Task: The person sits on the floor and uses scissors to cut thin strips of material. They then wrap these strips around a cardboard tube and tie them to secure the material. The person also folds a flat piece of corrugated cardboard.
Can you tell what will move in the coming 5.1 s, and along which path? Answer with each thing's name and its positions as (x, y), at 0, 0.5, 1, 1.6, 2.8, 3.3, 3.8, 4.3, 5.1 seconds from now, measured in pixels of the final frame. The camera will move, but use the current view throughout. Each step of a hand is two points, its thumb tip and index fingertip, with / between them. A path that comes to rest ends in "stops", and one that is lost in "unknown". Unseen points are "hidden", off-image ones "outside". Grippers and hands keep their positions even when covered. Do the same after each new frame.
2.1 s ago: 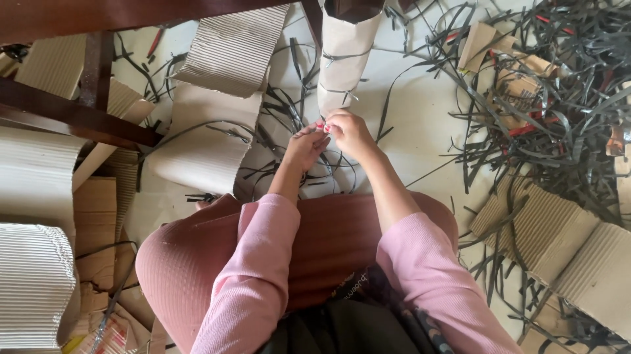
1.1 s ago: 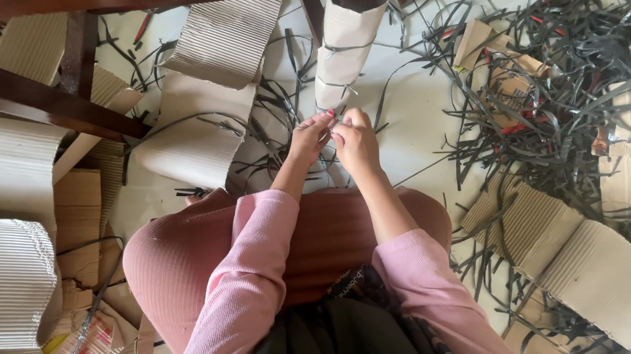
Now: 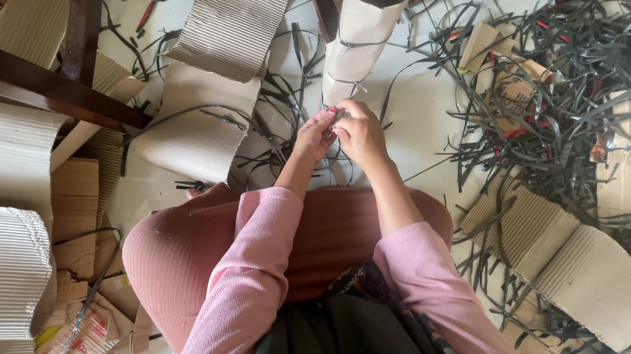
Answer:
left hand: (331, 109)/(329, 112) (334, 114)/(335, 113) (333, 121)/(331, 112) (331, 118)/(324, 111) (324, 118)/(327, 116) (327, 110)/(330, 108) (329, 112)/(331, 109) (323, 112)/(326, 114) (315, 101)/(319, 103)
right hand: (338, 129)/(337, 128) (339, 110)/(346, 107) (340, 109)/(337, 109) (340, 115)/(335, 118) (335, 119)/(328, 114) (341, 118)/(336, 110) (339, 120)/(333, 112) (341, 127)/(334, 123) (348, 127)/(340, 122)

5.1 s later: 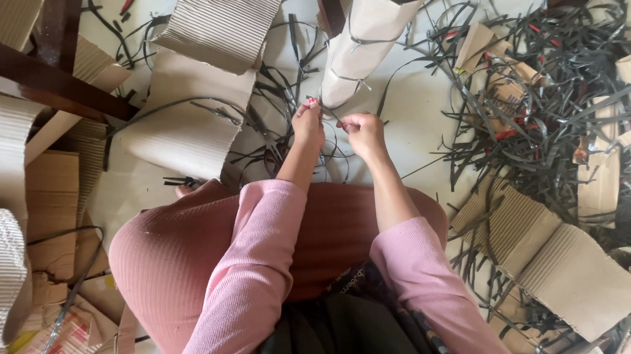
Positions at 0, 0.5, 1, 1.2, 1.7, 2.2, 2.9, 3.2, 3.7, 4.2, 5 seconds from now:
left hand: (314, 97)/(318, 100) (316, 88)/(318, 87) (318, 104)/(319, 107) (320, 106)/(321, 107) (315, 88)/(317, 91) (311, 102)/(317, 108) (326, 117)/(328, 109) (328, 112)/(329, 111) (325, 116)/(327, 114) stops
right hand: (348, 126)/(340, 120) (341, 130)/(330, 133) (350, 129)/(338, 127) (348, 125)/(339, 121) (337, 138)/(331, 140) (334, 130)/(330, 130) (328, 119)/(325, 116) (335, 121)/(338, 112) (328, 121)/(323, 126) (331, 115)/(330, 114) (335, 122)/(331, 122)

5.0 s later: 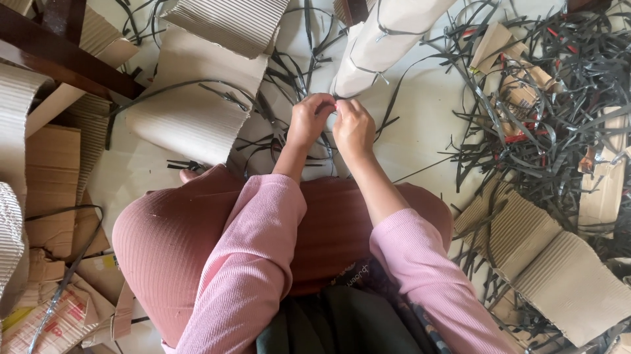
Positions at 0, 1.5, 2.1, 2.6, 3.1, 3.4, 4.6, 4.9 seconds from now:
black-handled scissors: (275, 135) (275, 135) (275, 135) (275, 135) (275, 135) (275, 135) (289, 150) (313, 143)
left hand: (333, 105)/(334, 100) (337, 104)/(331, 78) (333, 97)/(331, 89) (336, 104)/(335, 104) (329, 96)/(337, 96) (326, 81)/(321, 87) (319, 98)/(327, 102) (318, 99)/(325, 101)
right hand: (343, 109)/(338, 109) (344, 100)/(342, 99) (341, 105)/(341, 104) (338, 108)/(336, 105) (338, 106)/(343, 105) (350, 104)/(360, 106) (285, 153)/(290, 148) (323, 152)/(326, 143)

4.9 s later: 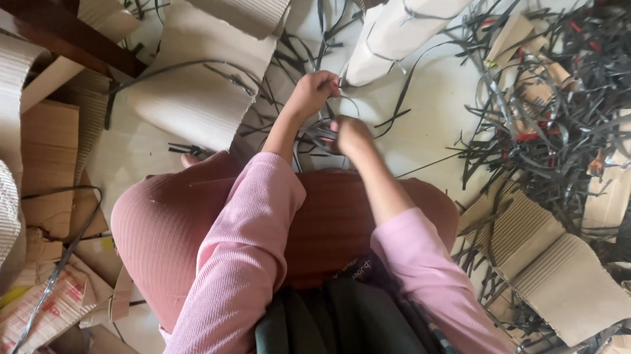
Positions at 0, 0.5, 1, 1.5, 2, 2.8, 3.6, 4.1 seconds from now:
thin black tying strip: (345, 97) (339, 93) (341, 95) (339, 94) (330, 97) hidden hidden hidden
black-handled scissors: (323, 133) (374, 130) (359, 122) (358, 114) (344, 126) (338, 154) (324, 139) (332, 166)
smooth-faced cardboard sheet: (203, 77) (203, 77) (203, 77) (203, 77) (203, 77) (203, 77) (206, 76) (279, 110)
left hand: (331, 87)/(338, 89) (334, 87)/(340, 87) (333, 88)/(339, 87) (332, 86)/(337, 85) (322, 91)/(327, 88) (268, 107)/(271, 99) (258, 113)/(260, 85) (312, 148)/(320, 123)
right hand: (332, 142)/(335, 134) (371, 147)/(384, 151) (343, 128)/(358, 137) (347, 117)/(357, 136) (340, 134)/(354, 150) (340, 165)/(352, 151) (339, 160)/(348, 148) (331, 155)/(333, 150)

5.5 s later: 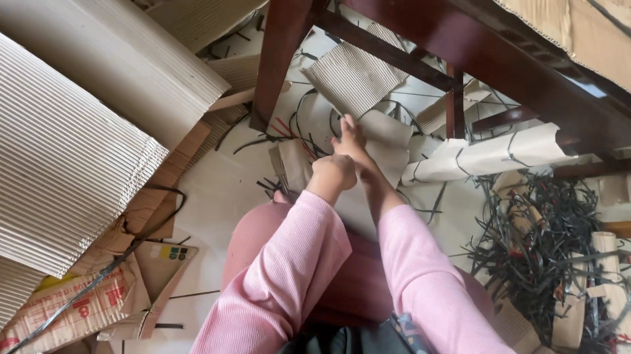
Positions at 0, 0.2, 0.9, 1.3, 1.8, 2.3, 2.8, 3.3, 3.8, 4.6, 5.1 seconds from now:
ribbed corrugated cardboard piece: (357, 71) (362, 90) (439, 189) (445, 190) (430, 180) (428, 169) (415, 163) (364, 161) (372, 180) (341, 210) (307, 227)
left hand: (345, 172)/(343, 167) (342, 171)/(343, 160) (423, 227)/(389, 125) (437, 208)/(384, 114) (417, 200)/(368, 97) (423, 176)/(379, 106) (440, 217)/(377, 107) (350, 144)/(319, 100) (319, 147)/(326, 116) (275, 230)/(258, 168) (223, 253)/(202, 219)
right hand: (332, 139)/(339, 121) (367, 153)/(373, 136) (478, 212)/(484, 211) (516, 193)/(548, 177) (440, 201)/(446, 184) (464, 183)/(482, 161) (381, 182)/(446, 165) (416, 227)/(440, 217) (438, 241)/(434, 246) (421, 234)/(427, 239) (409, 280)/(444, 260)

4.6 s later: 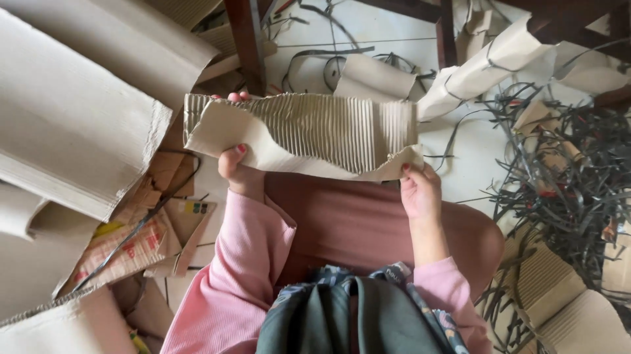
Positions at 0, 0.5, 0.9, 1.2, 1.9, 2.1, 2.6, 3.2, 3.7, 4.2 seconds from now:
ribbed corrugated cardboard piece: (304, 136) (290, 166) (264, 185) (260, 183) (257, 188) (269, 193) (266, 199) (299, 210) (283, 216) (290, 216)
left hand: (240, 152)/(213, 95) (217, 192)/(197, 164) (208, 205)/(179, 165) (201, 204)/(184, 165) (260, 220)/(243, 145) (257, 222)/(257, 162) (245, 175)/(238, 178) (252, 267)/(249, 236) (237, 246)/(228, 246) (237, 227)/(224, 224)
right hand: (403, 165)/(408, 168) (382, 199)/(405, 169) (299, 225)/(304, 214) (288, 188)/(295, 186) (288, 198)/(257, 156) (295, 197)/(272, 158) (298, 220)/(283, 158) (320, 210)/(301, 160) (320, 225)/(304, 171) (336, 213)/(340, 188)

